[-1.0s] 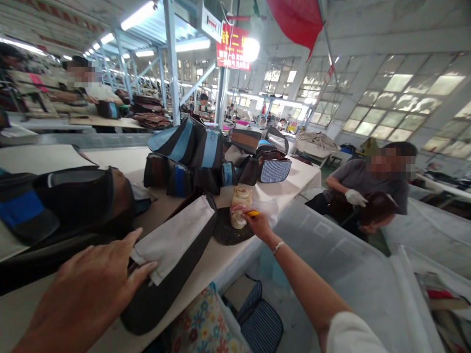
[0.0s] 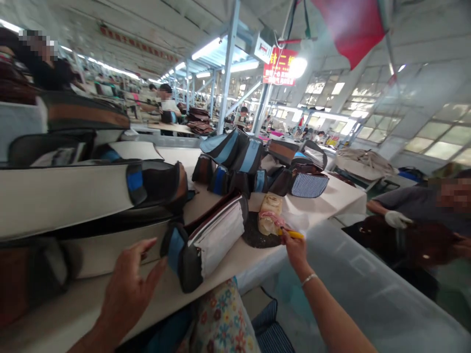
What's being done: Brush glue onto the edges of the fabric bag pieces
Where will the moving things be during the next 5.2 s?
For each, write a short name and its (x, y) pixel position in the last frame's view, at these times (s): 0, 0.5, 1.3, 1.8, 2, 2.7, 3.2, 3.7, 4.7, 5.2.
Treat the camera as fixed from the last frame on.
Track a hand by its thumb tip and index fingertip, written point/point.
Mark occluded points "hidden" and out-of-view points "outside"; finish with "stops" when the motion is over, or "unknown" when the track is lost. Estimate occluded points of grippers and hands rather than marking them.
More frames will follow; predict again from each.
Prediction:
yellow glue brush: (290, 233) (301, 208) (253, 227) (273, 208) (257, 219) (243, 202) (270, 212) (276, 222) (286, 202) (387, 264)
blue-striped bag piece with white lining: (210, 238) (211, 245) (227, 255) (233, 253) (233, 256) (233, 255) (209, 258) (212, 250) (209, 261) (225, 228)
left hand: (159, 261)/(153, 238) (194, 242)/(195, 248) (225, 246)/(232, 244) (228, 246)/(234, 242) (226, 245)/(233, 239) (229, 243)/(236, 239) (179, 272)/(176, 271) (200, 253)/(201, 243) (196, 233)/(201, 228) (218, 178)/(217, 177)
right hand: (282, 228)/(282, 229) (296, 200)/(294, 208) (246, 223)/(249, 229) (254, 208)/(256, 216) (249, 218)/(252, 225) (236, 205)/(245, 212) (266, 202)/(267, 211) (270, 212)/(269, 221) (278, 192)/(271, 200) (382, 255)/(361, 256)

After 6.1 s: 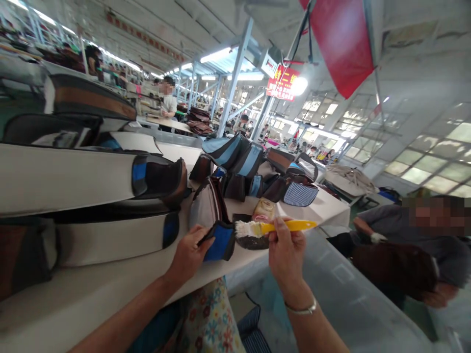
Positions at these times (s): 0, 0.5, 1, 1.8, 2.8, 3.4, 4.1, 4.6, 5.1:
yellow glue brush: (276, 227) (250, 205) (246, 236) (252, 216) (229, 210) (266, 205) (272, 234) (224, 199) (232, 197)
blue-striped bag piece with white lining: (213, 224) (205, 246) (205, 249) (206, 251) (205, 244) (202, 236) (201, 228) (194, 264) (194, 265)
left hand: (214, 238)/(216, 233) (209, 241)/(213, 243) (208, 241)/(214, 240) (207, 243)/(214, 244) (210, 255)/(219, 248) (187, 241)/(186, 232) (205, 241)/(201, 231) (189, 239)/(196, 225) (185, 240)/(192, 227)
right hand: (279, 218)/(277, 222) (234, 205)/(236, 212) (237, 239)/(238, 237) (237, 219)/(237, 222) (223, 217)/(234, 224) (260, 198)/(256, 204) (270, 226)/(269, 231) (225, 182)/(230, 195) (213, 188)/(220, 199)

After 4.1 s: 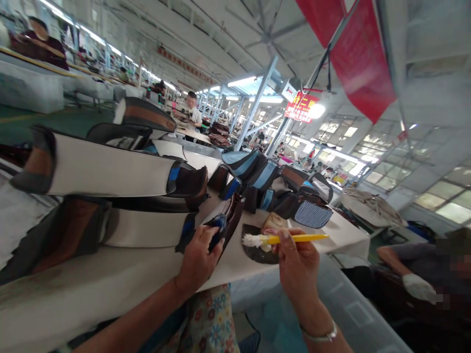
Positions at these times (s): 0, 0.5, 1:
yellow glue brush: (284, 239) (247, 202) (254, 200)
blue-striped bag piece with white lining: (219, 227) (214, 255) (214, 255)
left hand: (222, 239)/(220, 230) (213, 233)/(218, 223) (210, 232)/(215, 224)
right hand: (283, 232)/(282, 237) (249, 188)/(251, 200) (240, 191)/(244, 201)

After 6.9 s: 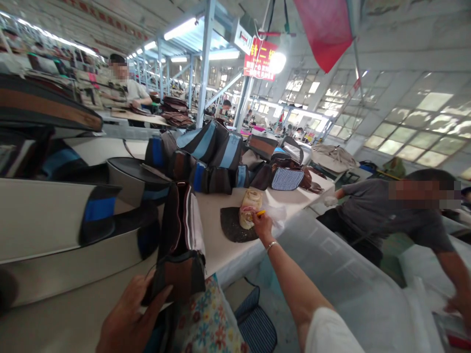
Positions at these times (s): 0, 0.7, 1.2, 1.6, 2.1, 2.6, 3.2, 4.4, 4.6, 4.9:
yellow glue brush: (259, 215) (254, 231) (271, 197) (240, 205) (232, 220) (246, 217) (236, 227) (168, 250) (174, 245) (203, 227)
brown-striped bag piece with white lining: hidden (181, 234) (190, 241) (194, 246) (189, 247) (194, 243) (188, 241) (170, 253) (168, 250) (169, 245)
right hand: (253, 209)/(256, 217) (253, 229)/(251, 227) (267, 192)/(263, 197) (219, 210)/(219, 215) (234, 216)/(233, 221) (235, 215)/(235, 221) (224, 226)/(227, 233) (186, 233)/(184, 244) (191, 231)/(189, 240) (214, 216)/(211, 225)

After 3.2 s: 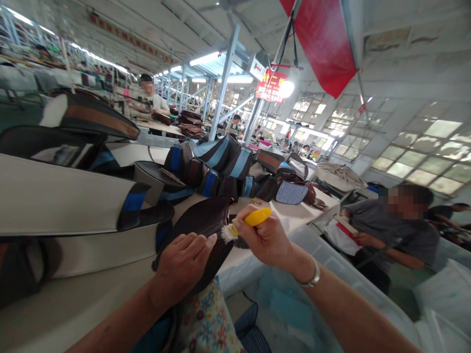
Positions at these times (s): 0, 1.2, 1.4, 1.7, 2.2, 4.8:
yellow glue brush: (248, 222) (189, 239) (194, 236) (219, 223) (199, 208) (261, 229)
brown-striped bag piece with white lining: (200, 238) (183, 248) (182, 245) (183, 240) (180, 259) (195, 243)
left hand: (209, 247)/(216, 238) (154, 253)/(146, 240) (167, 255)/(149, 238) (158, 229)/(160, 219) (156, 240)/(161, 228) unknown
right hand: (240, 219)/(241, 226) (204, 227)/(203, 235) (208, 226)/(206, 232) (228, 214)/(225, 221) (202, 194)/(206, 202) (257, 227)/(254, 225)

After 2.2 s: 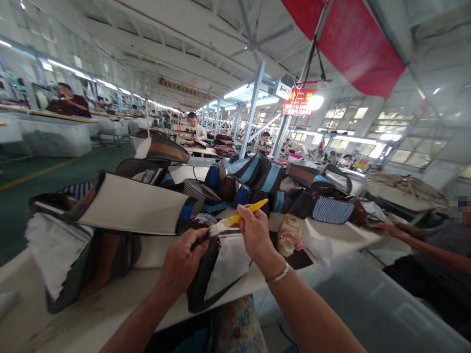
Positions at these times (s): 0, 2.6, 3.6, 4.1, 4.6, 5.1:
yellow glue brush: (238, 216) (297, 245) (312, 227) (277, 221) (272, 234) (289, 232)
brown-striped bag piece with white lining: (221, 263) (232, 251) (238, 252) (239, 258) stops
right hand: (241, 204)/(244, 211) (292, 242)/(289, 241) (309, 221)/(305, 225) (259, 221)/(260, 227) (269, 234)/(271, 239) (273, 233)/(276, 239)

